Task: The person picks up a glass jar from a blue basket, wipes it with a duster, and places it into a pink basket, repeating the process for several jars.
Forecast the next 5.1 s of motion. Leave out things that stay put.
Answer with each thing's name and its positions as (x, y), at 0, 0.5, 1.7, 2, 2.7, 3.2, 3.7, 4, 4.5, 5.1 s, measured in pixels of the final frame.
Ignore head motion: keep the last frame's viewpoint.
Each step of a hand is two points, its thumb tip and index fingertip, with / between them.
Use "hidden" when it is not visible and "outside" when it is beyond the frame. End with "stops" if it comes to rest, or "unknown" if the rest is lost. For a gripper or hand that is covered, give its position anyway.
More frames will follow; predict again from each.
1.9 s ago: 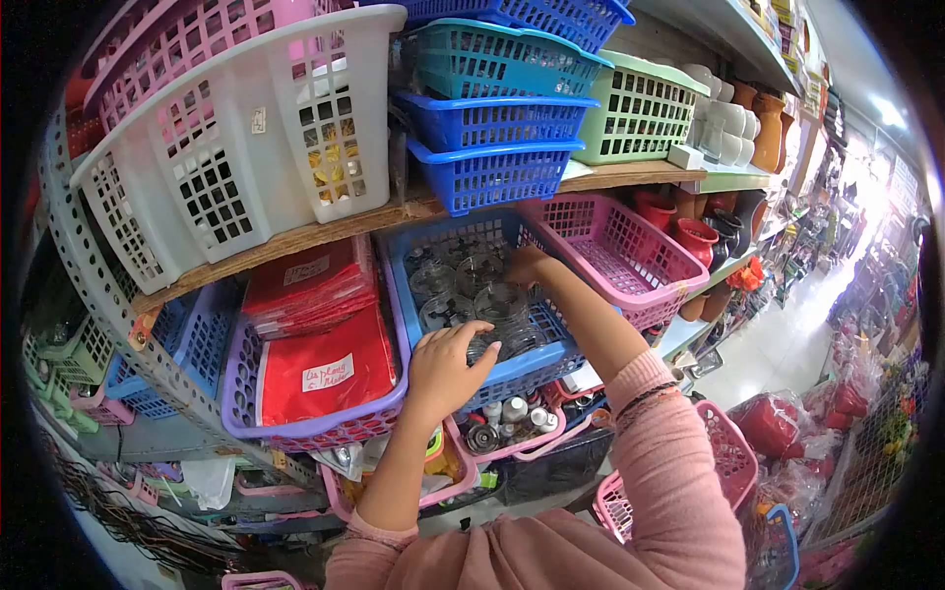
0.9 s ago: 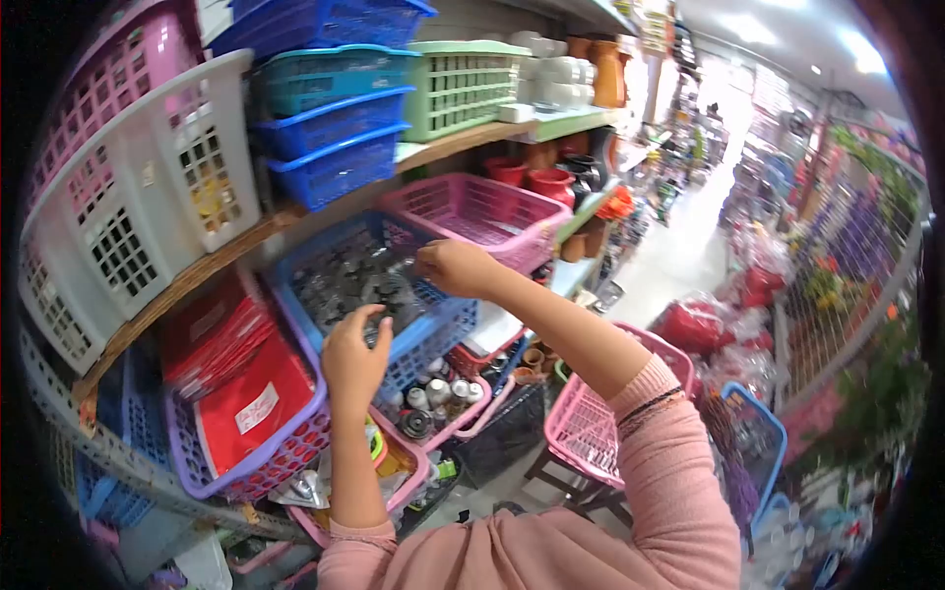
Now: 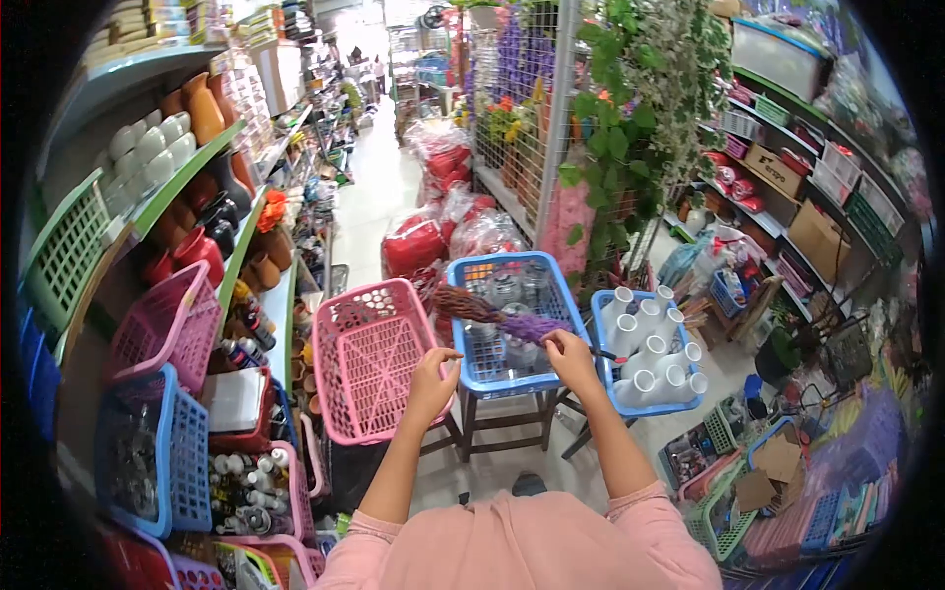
brown and purple duster: (509, 319) (514, 314) (563, 300) (559, 312) (559, 321) (556, 316) (565, 307) (562, 305) (561, 299) (555, 315)
clear glass jar: hidden hidden (511, 276) (502, 291) (501, 298) (499, 301) (512, 299) (508, 302) (509, 288) (482, 299)
left hand: (457, 364)/(457, 358) (502, 336)/(494, 314) (531, 284)/(493, 249) (538, 300)/(499, 261) (522, 306)/(513, 261) (515, 300)/(500, 290) (497, 293)/(516, 290) (486, 298)/(510, 293) (489, 292)/(507, 283) (458, 292)/(484, 280)
right hand: (544, 347)/(541, 342) (569, 347)/(573, 338) (617, 348)/(616, 342) (619, 356)/(621, 351) (621, 362)/(621, 356) (614, 362)/(613, 355) (612, 362)/(612, 357) (604, 364)/(604, 357) (604, 361)/(602, 354) (616, 356)/(616, 349)

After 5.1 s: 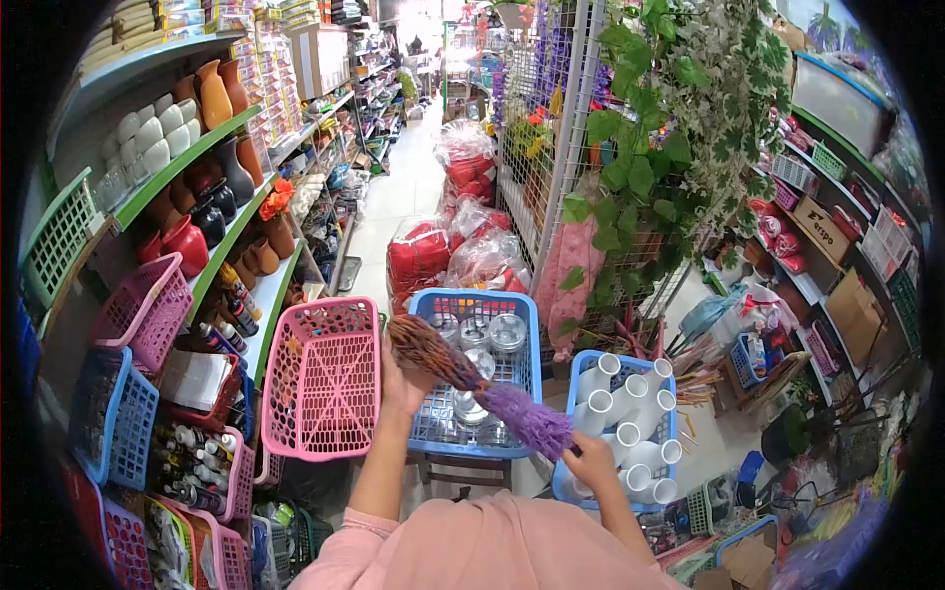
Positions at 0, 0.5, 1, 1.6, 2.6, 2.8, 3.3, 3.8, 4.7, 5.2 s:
brown and purple duster: (484, 392) (470, 362) (441, 356) (364, 402) (364, 402) (364, 402) (364, 402) (364, 402) (364, 402) (442, 357)
clear glass jar: (413, 351) (387, 357) (311, 402) (183, 468) hidden hidden hidden hidden hidden hidden
left hand: (385, 339)/(422, 328) (358, 351)/(389, 343) (288, 403)/(310, 391) (214, 483)/(170, 444) (93, 430)/(85, 425) (93, 430)/(86, 425) (93, 429)/(85, 424) (93, 430)/(84, 423) (236, 433)/(234, 419) (420, 426)/(421, 413)
right hand: (562, 448)/(566, 438) (542, 427)/(549, 419) (493, 417)/(511, 384) (208, 497)/(171, 458) (82, 355)/(70, 352) unknown

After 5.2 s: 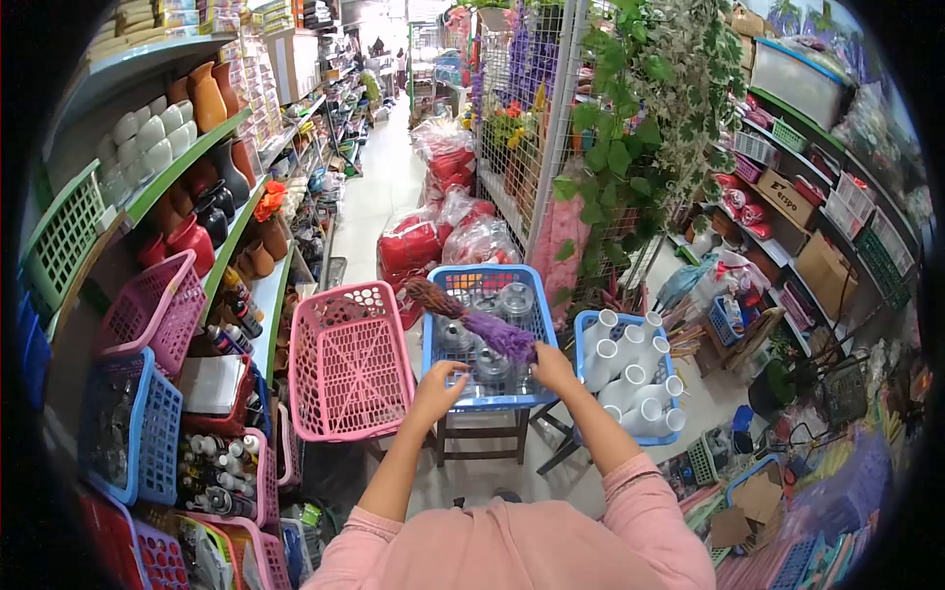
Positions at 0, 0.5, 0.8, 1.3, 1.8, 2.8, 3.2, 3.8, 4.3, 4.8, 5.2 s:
brown and purple duster: (472, 319) (557, 286) (586, 313) (591, 323) (522, 347) (534, 378) (532, 363) (534, 359) (543, 348) (534, 349) (533, 350)
clear glass jar: hidden (496, 328) (496, 329) (500, 319) (459, 321) (469, 321) (466, 329) (468, 336) (481, 340) (462, 330) (464, 331)
left hand: (466, 379)/(463, 368) (478, 346)/(473, 332) (502, 335)/(491, 319) (517, 330)/(493, 308) (430, 311)/(456, 300) (445, 324)/(468, 316) (471, 343)/(460, 332) (483, 351)/(470, 332) (480, 351)/(472, 323) (436, 336)/(457, 313) (440, 333)/(457, 316)
right hand: (536, 362)/(536, 351) (584, 359)/(589, 345) (608, 384)/(613, 374) (609, 393)/(613, 387) (581, 394)/(585, 391) (600, 410)/(605, 407) (601, 396)/(604, 390) (598, 392)/(601, 385) (602, 388)/(604, 383) (590, 396)/(594, 391) (586, 399)/(592, 394)

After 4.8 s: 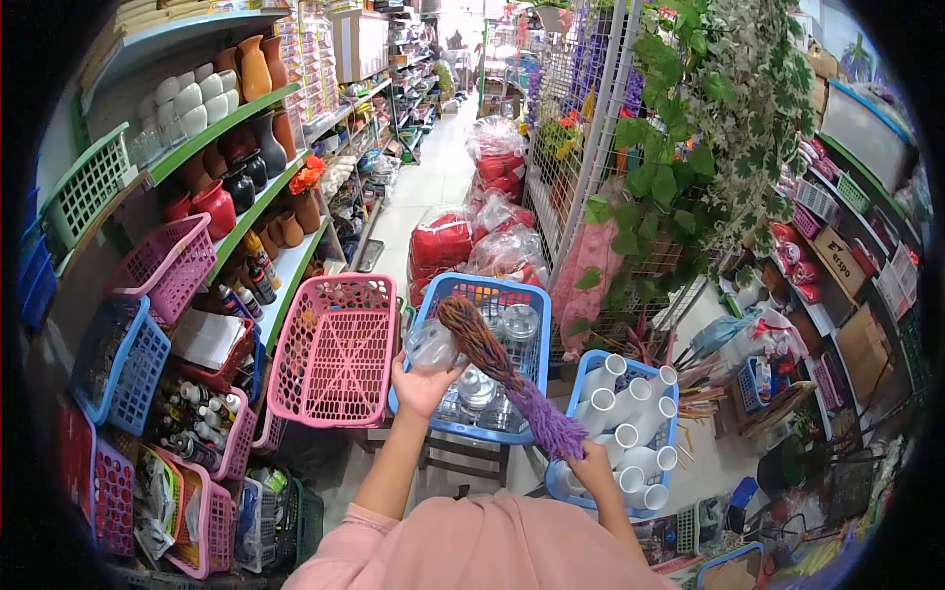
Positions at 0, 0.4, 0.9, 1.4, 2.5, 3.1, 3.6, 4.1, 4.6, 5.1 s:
brown and purple duster: (517, 383) (515, 385) (473, 403) (478, 378) (490, 343) stops
clear glass jar: (431, 348) (432, 350) (440, 348) (428, 361) (325, 367) (138, 324) (112, 320) (134, 331) hidden hidden
left hand: (404, 348)/(434, 328) (407, 346)/(434, 331) (411, 355)/(441, 345) (398, 355)/(452, 349) (298, 369)/(324, 362) (119, 357)/(135, 338) (111, 356)/(118, 367) (113, 359)/(124, 376) (112, 357)/(114, 357) (209, 296)/(215, 281)
right hand: (561, 451)/(569, 446) (556, 453)/(566, 449) (541, 453)/(554, 451) (533, 437)/(547, 437) (359, 382)/(355, 346) (152, 332)/(148, 306) (113, 320)/(109, 301) (139, 332)/(136, 323) (103, 319)/(103, 314) (225, 280)/(226, 272)

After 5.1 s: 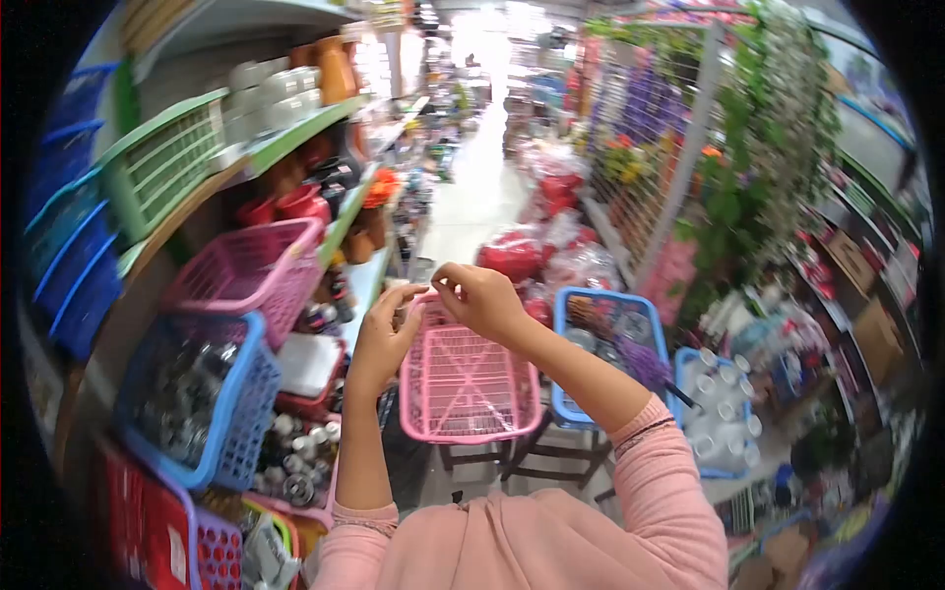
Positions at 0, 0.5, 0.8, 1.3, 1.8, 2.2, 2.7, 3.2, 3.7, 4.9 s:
brown and purple duster: (628, 350) (628, 350) (623, 344) (675, 343) (692, 369) (676, 367) (674, 368) (642, 383) (638, 386) (637, 405)
clear glass jar: hidden hidden hidden (642, 378) (642, 378) (642, 378) (641, 372) (615, 331) (604, 330) (607, 325)
left hand: (422, 310)/(423, 292) (611, 358)/(612, 349) (627, 377)/(624, 369) (631, 392)/(625, 370) (628, 396)/(621, 374) (632, 394)/(629, 361) (636, 392)/(636, 357) (611, 326)/(619, 321) (594, 318)/(601, 316) (602, 329)/(596, 314)
right hand: (441, 291)/(443, 281) (664, 370)/(667, 362) (663, 387)/(672, 375) (699, 409)/(707, 400) (707, 430)/(711, 426) (695, 427)/(700, 420) (694, 428)/(697, 419) (687, 435)/(686, 426) (692, 428)/(695, 418) (693, 438)/(693, 431)

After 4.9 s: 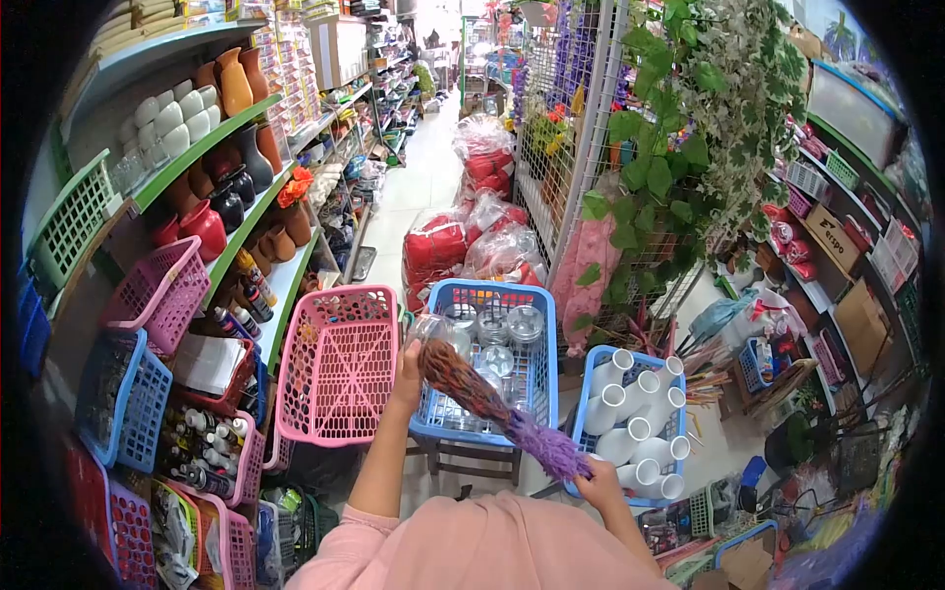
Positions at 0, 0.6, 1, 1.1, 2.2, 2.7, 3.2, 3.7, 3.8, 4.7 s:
brown and purple duster: (509, 419) (523, 403) (524, 388) (519, 394) (498, 410) (502, 396) (499, 387) (502, 394) (503, 392) (500, 399)
clear glass jar: (431, 333) (440, 358) (443, 361) (435, 361) (403, 354) (417, 360) (431, 354) (428, 358) (429, 358) (431, 367)
left hand: (417, 339)/(427, 319) (454, 371)/(440, 337) (451, 375)/(432, 334) (450, 375)/(431, 333) (375, 352)/(402, 330) (413, 351)/(412, 336) (400, 348)/(447, 345) (405, 351)/(455, 344) (395, 354)/(450, 344) (396, 353)/(442, 339)
right hand: (571, 469)/(574, 459) (587, 459)/(590, 449) (585, 452)/(590, 442) (584, 452)/(588, 441) (552, 471)/(556, 458) (553, 464)/(560, 451) (549, 456)/(558, 445) (557, 451)/(566, 443) (561, 450)/(568, 441) (564, 451)/(572, 436)

